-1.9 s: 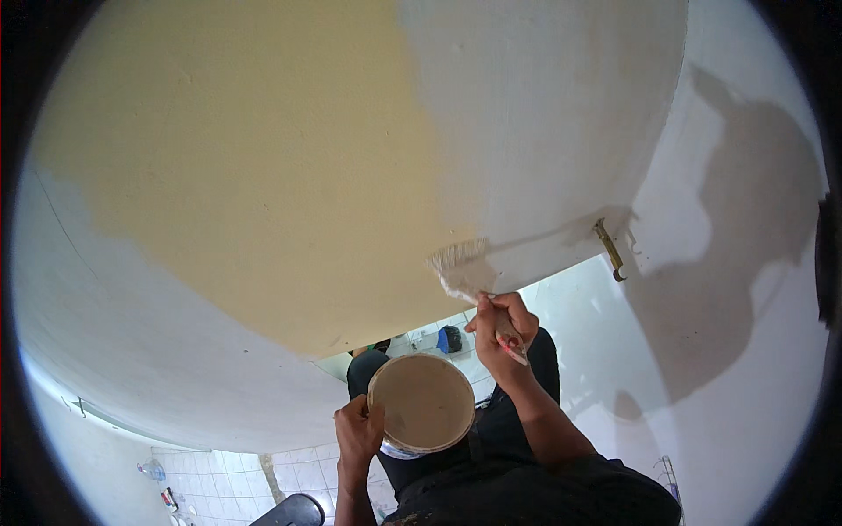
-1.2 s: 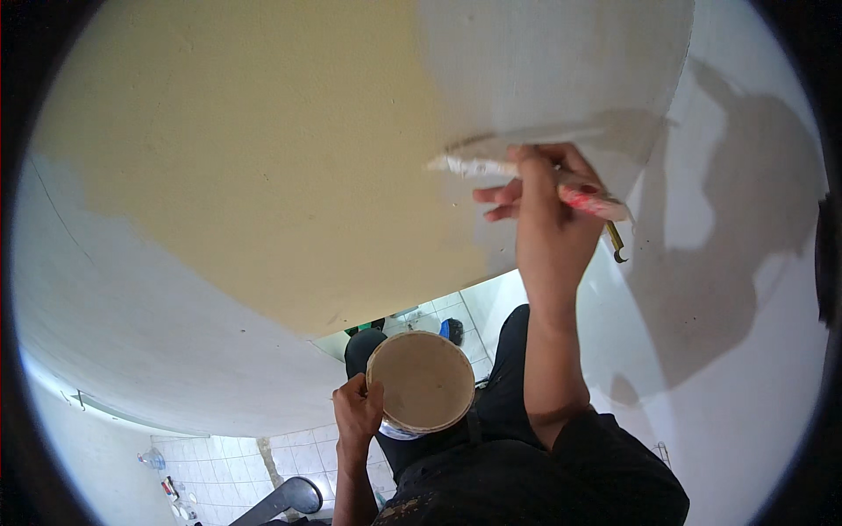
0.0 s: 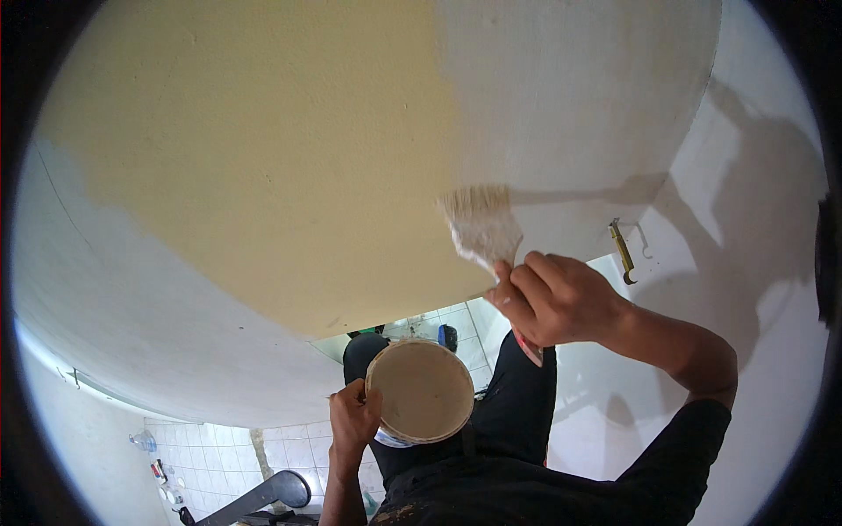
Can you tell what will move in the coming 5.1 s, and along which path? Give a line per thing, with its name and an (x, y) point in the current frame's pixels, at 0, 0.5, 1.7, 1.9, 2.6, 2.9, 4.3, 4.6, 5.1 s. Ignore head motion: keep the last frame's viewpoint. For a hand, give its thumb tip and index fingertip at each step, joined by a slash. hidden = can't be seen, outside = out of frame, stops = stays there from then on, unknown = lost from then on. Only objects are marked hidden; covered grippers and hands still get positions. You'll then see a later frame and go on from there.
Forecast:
wide paintbrush with wooden handle: (495, 258) (504, 219) (507, 232) (534, 146) (478, 312) (514, 247) (418, 388) (412, 393) (420, 369)
right hand: (506, 280)/(512, 275) (530, 239)/(536, 228) (526, 248)/(545, 240) (558, 182)/(575, 181) (482, 334)/(491, 321) (532, 258)/(538, 254) (417, 391)/(428, 389) (406, 395)/(415, 394) (422, 364)/(436, 371)

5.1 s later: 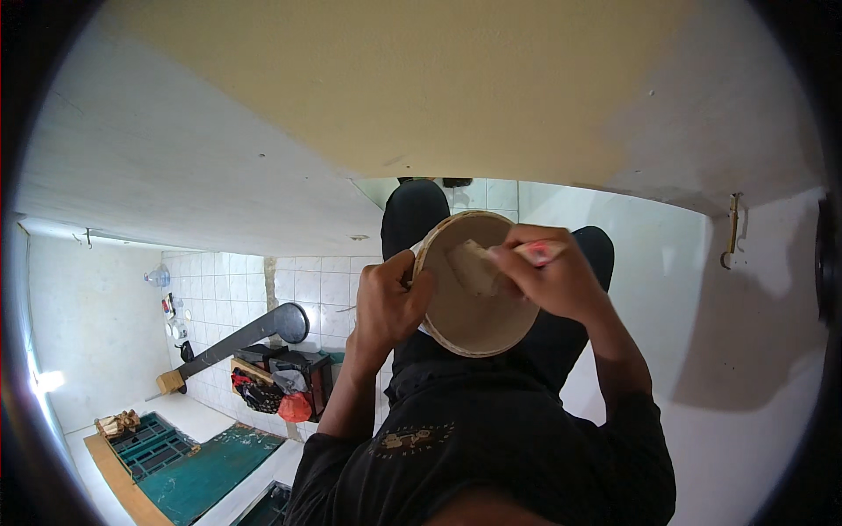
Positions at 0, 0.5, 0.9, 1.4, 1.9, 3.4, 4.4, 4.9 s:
wide paintbrush with wooden handle: (492, 258) (566, 287) (548, 300) (546, 297) (642, 263) (695, 198) (582, 226) (648, 216)
right hand: (499, 253)/(510, 267) (605, 275)/(592, 293) (576, 289)/(574, 305) (575, 286)/(571, 302) (648, 295)/(648, 281) (688, 236)/(703, 242) (583, 252)/(589, 244) (642, 248)/(656, 251)

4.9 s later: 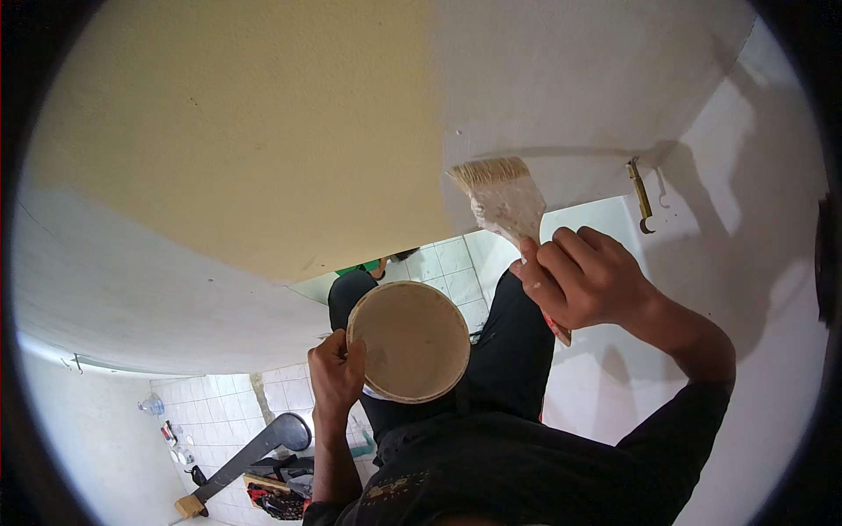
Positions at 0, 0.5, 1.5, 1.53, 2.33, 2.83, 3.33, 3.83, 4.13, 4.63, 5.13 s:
wide paintbrush with wooden handle: (518, 230) (484, 267) (500, 270) (500, 266) (519, 229) (577, 47) (497, 260) outside (544, 44) (483, 263) (608, 19)
right hand: (526, 260)/(537, 256) (493, 294)/(494, 287) (510, 292)/(511, 284) (510, 290)/(512, 281) (538, 253)/(539, 245) (587, 119)/(619, 112) (510, 277)/(512, 267) (659, 64)/(680, 64) (563, 119)/(575, 108) (490, 284)/(499, 272) (635, 93)/(653, 82)

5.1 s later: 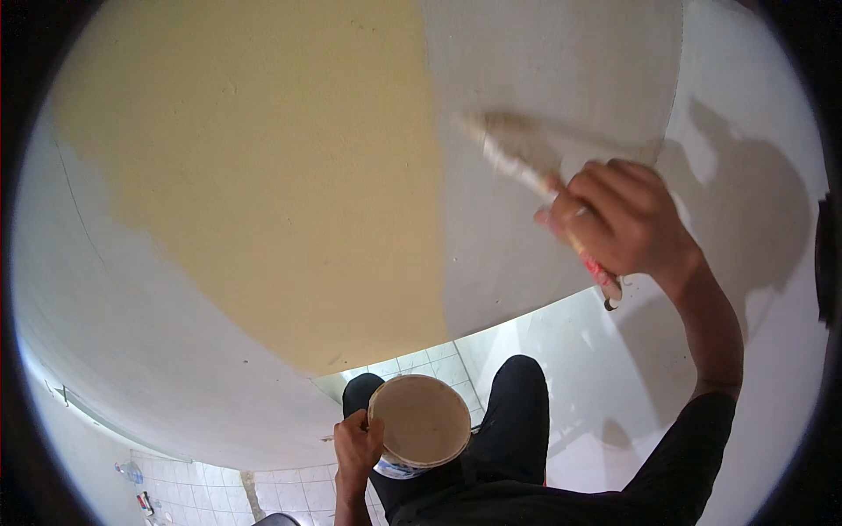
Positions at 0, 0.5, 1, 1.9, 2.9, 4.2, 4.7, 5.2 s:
wide paintbrush with wooden handle: (533, 178) (504, 280) (540, 247) (513, 299) (375, 434) (407, 422) stops
small paint bucket: (418, 425) (417, 426) (417, 425) (417, 424) (435, 410) (412, 429) (411, 428) (410, 436)
left hand: (375, 419)/(369, 431) (375, 421)/(368, 433) (373, 419)/(368, 430) (373, 419)/(366, 432) (370, 426)/(367, 436) (371, 425)/(367, 436) (371, 426)/(367, 436) (370, 437)/(364, 446)
right hand: (552, 220)/(561, 211) (516, 306)/(524, 298) (546, 277)/(564, 263) (522, 313)/(536, 309) outside/(500, 523) (402, 428)/(408, 426) (400, 428)/(404, 427) (410, 428)/(415, 422)

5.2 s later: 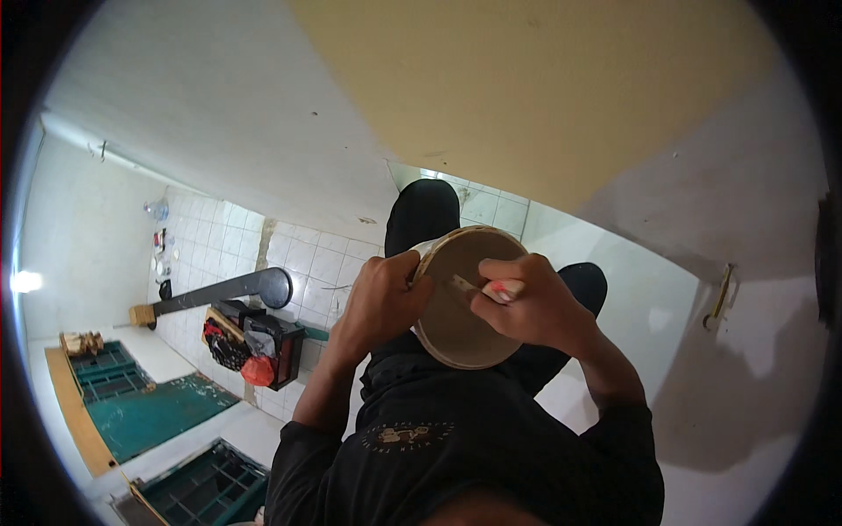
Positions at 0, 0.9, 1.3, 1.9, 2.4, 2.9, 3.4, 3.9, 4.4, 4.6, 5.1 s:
wide paintbrush with wooden handle: (482, 289) (499, 291) (499, 284) (712, 253) hidden hidden hidden hidden hidden hidden hidden
small paint bucket: (468, 300) (436, 293) (425, 282) (425, 279) (433, 264) stops
left hand: (424, 274)/(410, 281) (391, 273)/(384, 278) (379, 264)/(372, 272) (378, 256)/(371, 261) (385, 247)/(381, 264) (385, 245)/(382, 260) stops
right hand: (478, 294)/(487, 291) (535, 269)/(525, 289) (534, 274)/(527, 290) (756, 292)/(734, 293) unknown

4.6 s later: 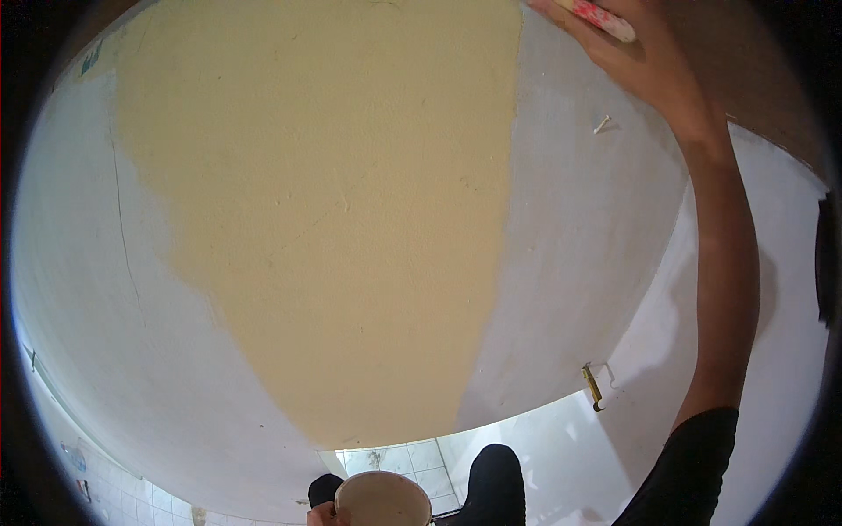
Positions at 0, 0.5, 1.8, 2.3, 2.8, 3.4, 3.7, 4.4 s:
wide paintbrush with wooden handle: (585, 9) (617, 12) (534, 59) (521, 103) (542, 166) (517, 149) (506, 279) (562, 66)
right hand: outside (570, 2)/outside (541, 81)/(561, 72) (519, 125)/(536, 108) (548, 190)/(558, 172) (528, 174)/(538, 163) (518, 293)/(528, 282) (569, 81)/(589, 82)

